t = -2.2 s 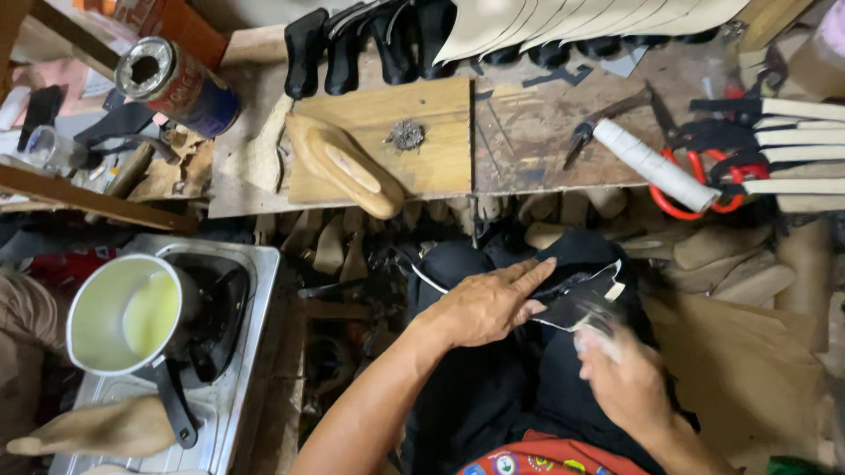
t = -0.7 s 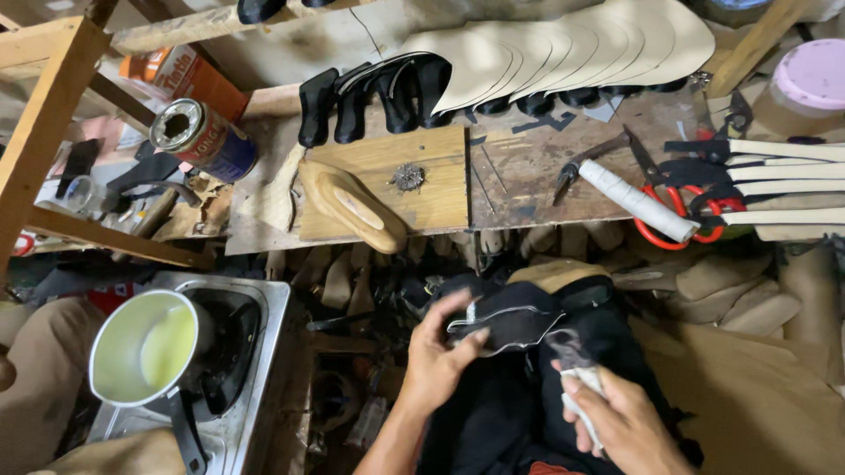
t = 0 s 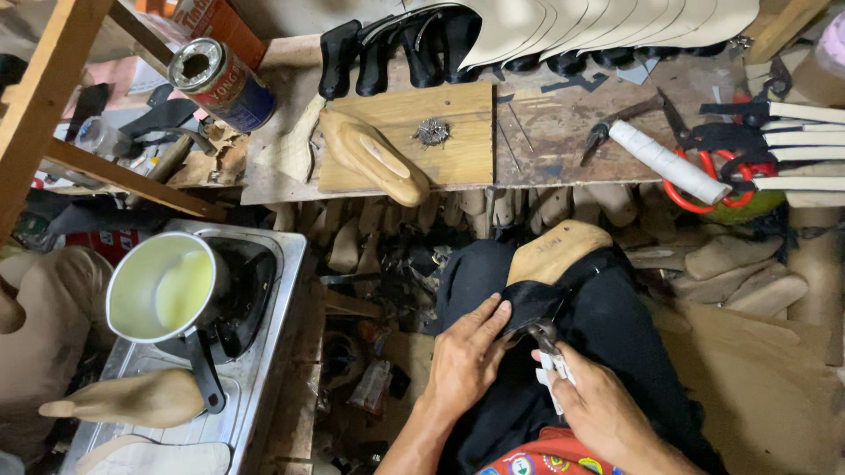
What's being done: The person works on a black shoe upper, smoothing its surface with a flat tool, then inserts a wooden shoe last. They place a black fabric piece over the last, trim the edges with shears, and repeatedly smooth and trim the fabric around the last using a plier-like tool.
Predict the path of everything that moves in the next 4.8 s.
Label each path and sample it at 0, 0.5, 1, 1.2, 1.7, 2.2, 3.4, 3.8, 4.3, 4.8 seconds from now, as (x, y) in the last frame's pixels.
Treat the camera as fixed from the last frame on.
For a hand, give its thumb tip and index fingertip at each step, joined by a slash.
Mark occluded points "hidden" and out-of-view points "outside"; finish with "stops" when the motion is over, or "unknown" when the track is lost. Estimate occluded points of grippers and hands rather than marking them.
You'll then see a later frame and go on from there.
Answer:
wooden shoe last with black upper: (544, 280) (560, 297) (546, 278) (549, 276) (553, 280) (556, 278) (567, 278) stops
metal pincers with white-wrapped handles: (551, 359) (573, 379) (550, 350) (545, 350) (554, 355) (575, 347) (581, 342) (578, 345) (584, 323) (584, 320)
left hand: (504, 341)/(507, 305) (510, 358)/(525, 326) (500, 332)/(508, 293) (510, 328)/(513, 286) (525, 328)/(530, 291) (526, 325)/(532, 293) (541, 315)/(545, 281) (555, 305)/(549, 283) (541, 305)/(541, 275) (539, 304)/(539, 276)
right hand: (555, 379)/(540, 350) (573, 393)/(568, 357) (551, 362)/(549, 331) (553, 368)/(552, 336) (562, 366)/(541, 357) (570, 353)/(577, 363) (578, 354)/(589, 367) (575, 354)/(586, 365) (583, 330)/(584, 330) (585, 325)/(590, 332)

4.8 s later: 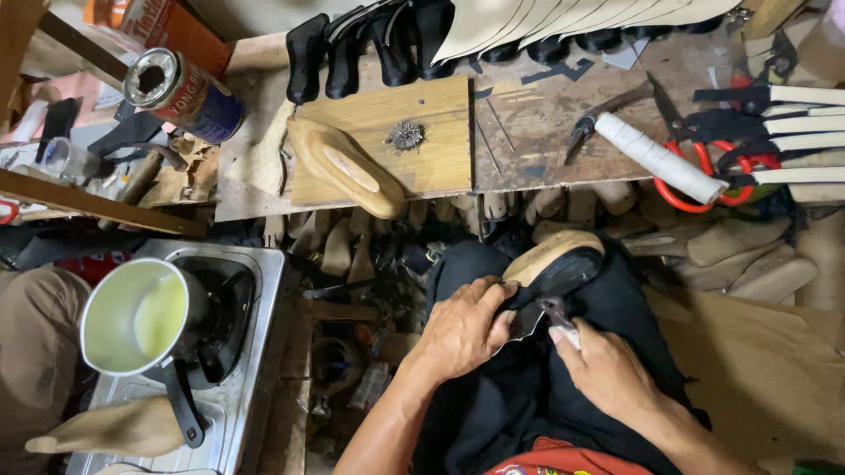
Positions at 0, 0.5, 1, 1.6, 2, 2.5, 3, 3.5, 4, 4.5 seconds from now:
wooden shoe last with black upper: (541, 285) (536, 287) (530, 289) (520, 292) (515, 291) (553, 361) (527, 316) (515, 339) (557, 344) (588, 347)
metal pincers with white-wrapped handles: (564, 330) (553, 335) (565, 363) (537, 377) (527, 348) (643, 312) (615, 425) (605, 347) (615, 371) (614, 370)
left hand: (510, 318)/(510, 286) (501, 327)/(507, 289) (490, 344)/(499, 286) (485, 344)/(491, 287) (478, 342)/(478, 285) (455, 366)/(466, 306) (461, 306)/(473, 282) (463, 326)/(473, 279) (569, 362)/(541, 301) (588, 374)/(568, 304)
right hand: (565, 335)/(571, 342) (553, 346)/(560, 346) (539, 354)/(549, 349) (519, 360)/(534, 354) (535, 352)/(544, 344) (640, 335)/(624, 316) (576, 381)/(608, 366) (593, 361)/(584, 346) (616, 390)/(603, 355) (665, 392)/(612, 336)

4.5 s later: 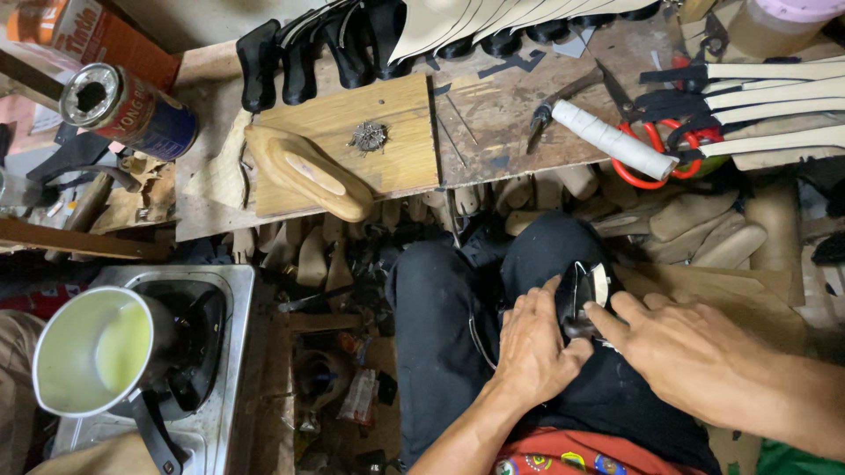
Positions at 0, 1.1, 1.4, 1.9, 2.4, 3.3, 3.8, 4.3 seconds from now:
wooden shoe last with black upper: (577, 317) (568, 319) (575, 314) (578, 324) (587, 320) (600, 324) (578, 338) (595, 330)
metal pincers with white-wrapped handles: (605, 336) (626, 320) (615, 315) (625, 329) (629, 305) (644, 321) (628, 316) (642, 315)
left hand: (580, 343)/(552, 276) (568, 319)/(546, 264) (579, 327)/(554, 266) (571, 307)/(558, 263) (594, 324)/(566, 268) (598, 315)/(580, 272) (582, 305)/(579, 267) (601, 312)/(588, 273)
right hand: (657, 351)/(599, 303) (644, 343)/(605, 307) (653, 334)/(604, 294) (625, 344)/(605, 306) (662, 317)/(613, 295) (652, 340)/(635, 325) (652, 338)/(618, 287) (672, 336)/(626, 282)

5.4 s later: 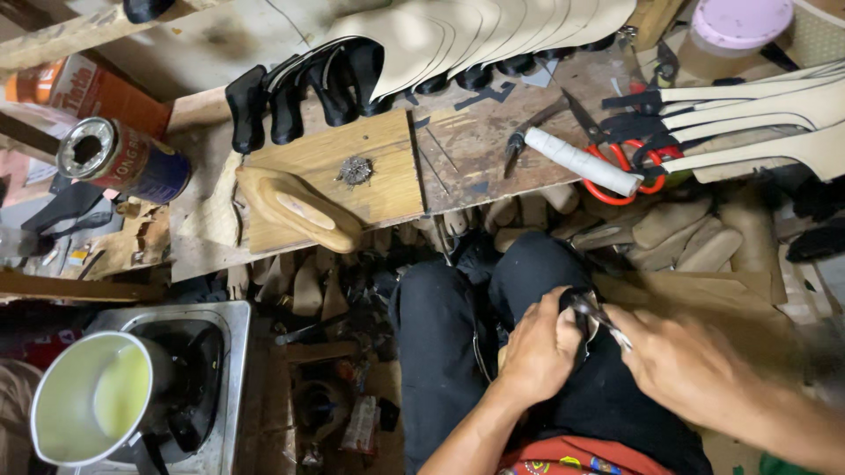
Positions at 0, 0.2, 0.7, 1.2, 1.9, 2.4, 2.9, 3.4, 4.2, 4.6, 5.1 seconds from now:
wooden shoe last with black upper: (572, 338) (565, 348) (570, 340) (578, 337) (577, 339) (570, 356) (582, 341) (569, 357) (544, 363) (540, 350) (521, 343)
metal pincers with white-wrapped handles: (613, 331) (603, 336) (608, 336) (620, 337) (621, 344) (607, 350) (631, 355) (616, 348) (574, 348) (587, 430) (579, 432)
hammer with white-wrapped handle: (569, 157) (569, 157) (569, 157) (569, 157) (569, 157) (569, 157) (569, 157) (569, 157) (569, 157) (569, 157) (552, 151)
left hand: (570, 315)/(565, 288) (563, 310)/(563, 288) (567, 313)/(562, 289) (578, 320)/(563, 294) (577, 322)/(564, 297) (565, 316)/(571, 297) (583, 329)/(568, 302) (566, 320)/(569, 301) (542, 305)/(548, 309) (526, 299)/(528, 290) (499, 287)/(520, 284)
right hand: (628, 347)/(604, 301) (606, 356)/(594, 302) (617, 354)/(601, 306) (618, 352)/(599, 321) (619, 358)/(606, 317) (606, 367)/(600, 314) (626, 367)/(619, 355) (613, 361)/(599, 331) (584, 368)/(571, 326) (582, 433)/(583, 386) (560, 172)/(563, 145)

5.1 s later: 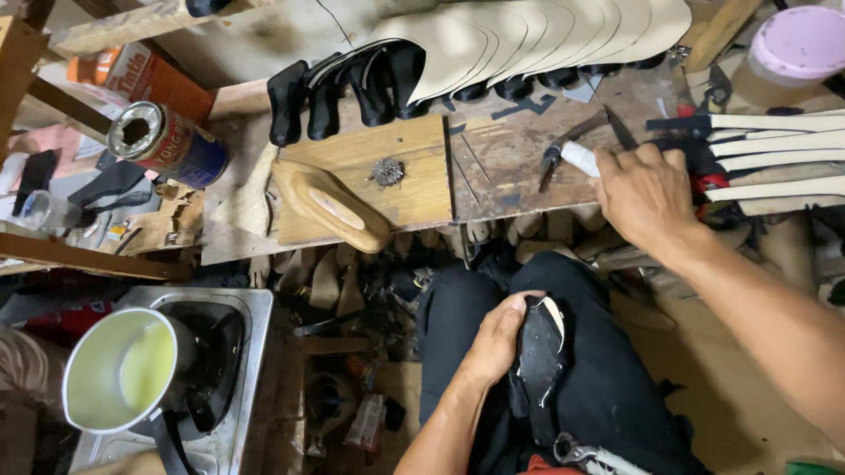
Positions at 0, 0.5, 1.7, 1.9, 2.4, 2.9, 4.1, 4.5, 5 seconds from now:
wooden shoe last with black upper: (539, 359) (534, 355) (532, 360) (531, 364) (531, 360) (526, 358) (529, 364) stops
metal pincers with white-wrapped handles: (601, 458) (601, 458) (601, 458) (601, 458) (601, 458) (601, 458) (593, 469) (619, 467) (613, 396)
hammer with white-wrapped handle: (590, 164) (586, 340) (640, 411) (581, 360) (659, 439) (587, 344) (579, 177) stops
left hand: (521, 299)/(543, 298) (499, 283)/(546, 295) (476, 284)/(542, 291) (474, 285)/(542, 291) (474, 288)/(541, 293) (474, 289)/(536, 289) (490, 294)/(528, 299) (469, 296)/(502, 305) (480, 306)/(512, 314)
right hand: (596, 186)/(602, 159) (589, 366)/(598, 335) (568, 383)/(574, 347) (572, 387)/(578, 357) (578, 407)/(576, 374) (584, 371)/(593, 352) outside/(585, 446) (619, 469)/(599, 457) (645, 449)/(618, 424)

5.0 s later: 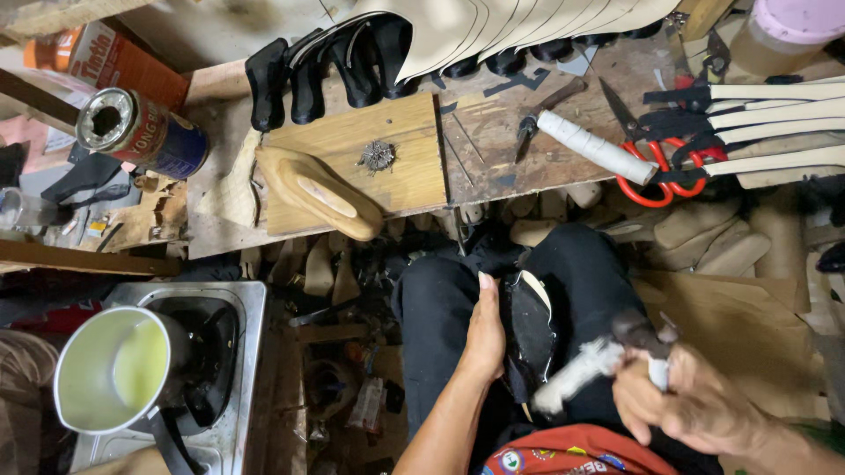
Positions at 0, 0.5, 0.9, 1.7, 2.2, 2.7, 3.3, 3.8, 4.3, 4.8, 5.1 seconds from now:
wooden shoe last with black upper: (531, 336) (531, 336) (533, 338) (568, 353) (524, 335) (519, 332) (521, 332) (520, 335) (537, 349) (554, 360) (536, 361)
metal pincers with white-wrapped handles: (627, 359) (722, 348) (766, 367) (621, 365) (557, 248) (401, 139) (397, 140) (434, 154) (580, 326) (593, 332) (566, 351)
left hand: (483, 277)/(515, 283) (484, 275)/(522, 283) (486, 279)/(513, 280) (550, 309)/(563, 312) (488, 276)/(518, 287) (485, 277)/(512, 282) (487, 278)/(515, 278) (482, 283)/(513, 289) (506, 304)/(531, 307) (528, 330)/(543, 316) (507, 331)/(526, 317)
right hand: (665, 410)/(633, 387) (698, 351)/(709, 313) (667, 372)/(650, 317) (622, 383)/(632, 386) (575, 267)/(569, 259) (439, 147)/(436, 150) (428, 141)/(427, 129) (462, 169)/(461, 163) (580, 342)/(578, 348) (603, 345)/(591, 334) (576, 365)/(563, 329)

